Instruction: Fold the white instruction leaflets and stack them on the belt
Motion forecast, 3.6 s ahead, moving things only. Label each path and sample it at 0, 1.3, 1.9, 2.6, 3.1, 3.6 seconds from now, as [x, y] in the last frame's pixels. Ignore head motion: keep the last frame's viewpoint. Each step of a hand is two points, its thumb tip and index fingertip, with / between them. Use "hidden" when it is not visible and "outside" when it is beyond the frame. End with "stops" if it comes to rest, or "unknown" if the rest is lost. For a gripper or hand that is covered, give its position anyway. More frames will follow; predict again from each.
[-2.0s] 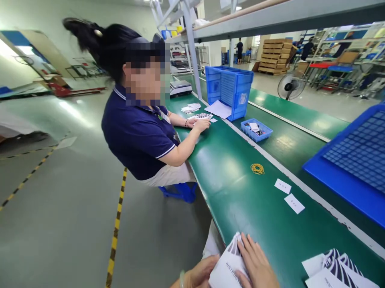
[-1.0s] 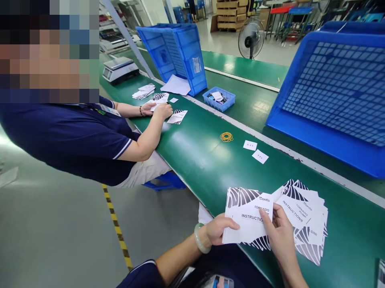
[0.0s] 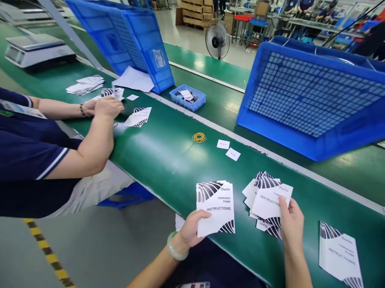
stack of white instruction leaflets: [215, 208] [206, 196] [183, 187] stops
pile of white instruction leaflets: [263, 204] [263, 204] [268, 206] [224, 239] [241, 229] [221, 229]
left hand: [210, 215]/[220, 205] [205, 201]/[211, 191] [171, 196]/[166, 202] [218, 252]/[221, 232] [228, 240]/[232, 238] [210, 246]/[215, 241]
right hand: [279, 198]/[282, 194] [286, 204]/[299, 195] [269, 186]/[272, 180] [235, 217]/[241, 217] [257, 217]/[256, 200] [234, 218]/[235, 204]

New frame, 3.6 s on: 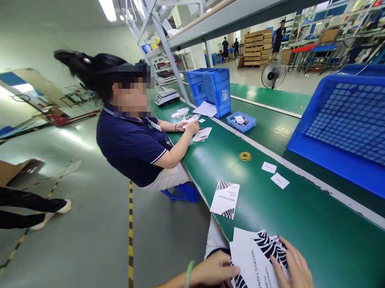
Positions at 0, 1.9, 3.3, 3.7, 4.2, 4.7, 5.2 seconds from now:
pile of white instruction leaflets: [259, 260] [286, 272] [271, 224] [285, 229] outside outside [297, 286]
left hand: [244, 273]/[248, 274] [264, 245]/[265, 253] [260, 222]/[262, 223] [265, 229]/[271, 232] [244, 281]/[236, 286] [250, 286]/outside outside
right hand: [275, 259]/[277, 241] outside/[309, 276] [301, 250]/[292, 237] [302, 247]/[297, 243] outside [327, 276]/[313, 281] [312, 265]/[304, 280]

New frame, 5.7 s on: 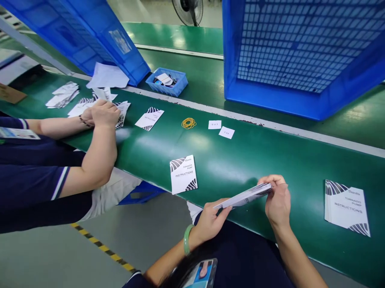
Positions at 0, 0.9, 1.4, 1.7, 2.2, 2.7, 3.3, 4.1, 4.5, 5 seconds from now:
stack of white instruction leaflets: [183, 174] [183, 174] [183, 174] [184, 172] [207, 191] [203, 210] [226, 197] [213, 189] [211, 188] [208, 187]
pile of white instruction leaflets: [244, 196] [240, 206] [284, 205] [287, 199] [292, 189] stops
left hand: [231, 208]/[237, 202] [237, 226]/[237, 195] [250, 224]/[243, 186] [200, 180]/[188, 164] [188, 198]/[187, 195] [197, 219]/[206, 212] [215, 207]/[236, 189] [208, 196]/[216, 186] [205, 195]/[212, 186] [201, 193]/[208, 182]
right hand: [281, 183]/[265, 182] [270, 191]/[256, 181] [279, 174]/[283, 179] unknown

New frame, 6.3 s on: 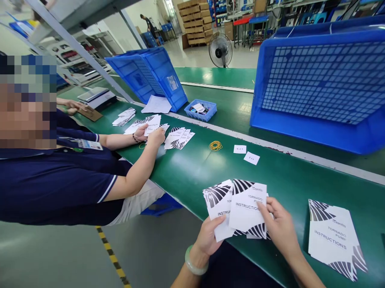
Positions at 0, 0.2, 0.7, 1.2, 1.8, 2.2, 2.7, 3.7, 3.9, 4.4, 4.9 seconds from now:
stack of white instruction leaflets: [220, 210] [216, 206] [229, 215] [215, 208] [223, 214] [222, 213] [219, 213] [227, 218] [219, 210] [238, 228] [234, 224]
left hand: [225, 215]/[228, 200] [215, 213]/[221, 196] [231, 226]/[238, 207] [212, 215]/[224, 198] [225, 223]/[232, 207] [218, 221]/[223, 204] [218, 220]/[226, 206] [230, 224]/[238, 215] [218, 216]/[223, 207] [239, 235]/[249, 224] [235, 232]/[239, 216]
right hand: [260, 205]/[257, 200] [274, 201]/[273, 195] [251, 206]/[252, 210] [267, 202]/[273, 190] [264, 207]/[259, 204] [258, 207]/[260, 197] [275, 207]/[273, 201] [269, 214]/[270, 221] [280, 213]/[276, 208] [257, 217]/[260, 224] [266, 219]/[262, 224]

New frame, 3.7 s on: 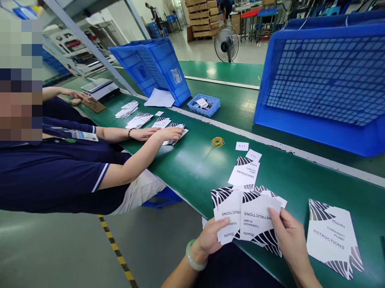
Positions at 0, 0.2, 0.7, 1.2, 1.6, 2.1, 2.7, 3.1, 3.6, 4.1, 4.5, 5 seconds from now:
stack of white instruction leaflets: [227, 213] [219, 205] [238, 223] [233, 219] [230, 214] [235, 216] [241, 220] [220, 199] [242, 213] [266, 218] [264, 215] hidden
small stack of white instruction leaflets: [244, 173] [244, 173] [244, 173] [244, 173] [244, 173] [244, 173] [244, 173] [244, 173] [244, 173] [244, 173] [226, 180] [204, 221]
left hand: [229, 219]/[237, 211] [218, 211]/[224, 202] [238, 230]/[248, 220] [234, 226]/[239, 212] [231, 219]/[234, 204] [230, 218]/[234, 208] [235, 221]/[244, 226] [215, 201]/[222, 203] [234, 212]/[239, 221] [243, 199]/[247, 185] [222, 202]/[227, 190] [198, 218]/[203, 218]
right hand: [269, 211]/[269, 218] [280, 211]/[277, 206] [257, 214]/[260, 220] [266, 215]/[262, 220] [276, 214]/[275, 224] [267, 214]/[265, 212] [264, 217]/[267, 229] [284, 215]/[289, 231] [278, 220]/[279, 205] [278, 219]/[285, 205] [250, 192]/[252, 176] [216, 219]/[209, 202]

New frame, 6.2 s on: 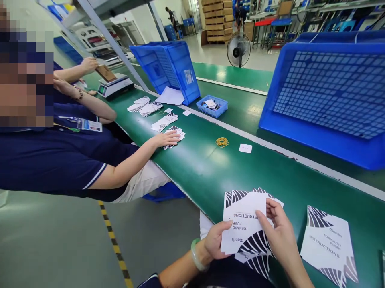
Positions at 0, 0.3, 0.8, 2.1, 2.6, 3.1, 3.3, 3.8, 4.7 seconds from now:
small stack of white instruction leaflets: [244, 222] [242, 218] [223, 205] hidden hidden [246, 220] [246, 220] [222, 198] [232, 208]
left hand: [233, 223]/[249, 223] [234, 220]/[250, 218] [217, 204]/[233, 193] [225, 191]/[235, 188] [174, 156]/[189, 151] [243, 228]/[255, 222] [243, 225]/[252, 217] [215, 196]/[230, 188] [229, 212]/[236, 206]
right hand: [258, 211]/[261, 201] [267, 210]/[265, 202] [269, 220]/[264, 227] unknown

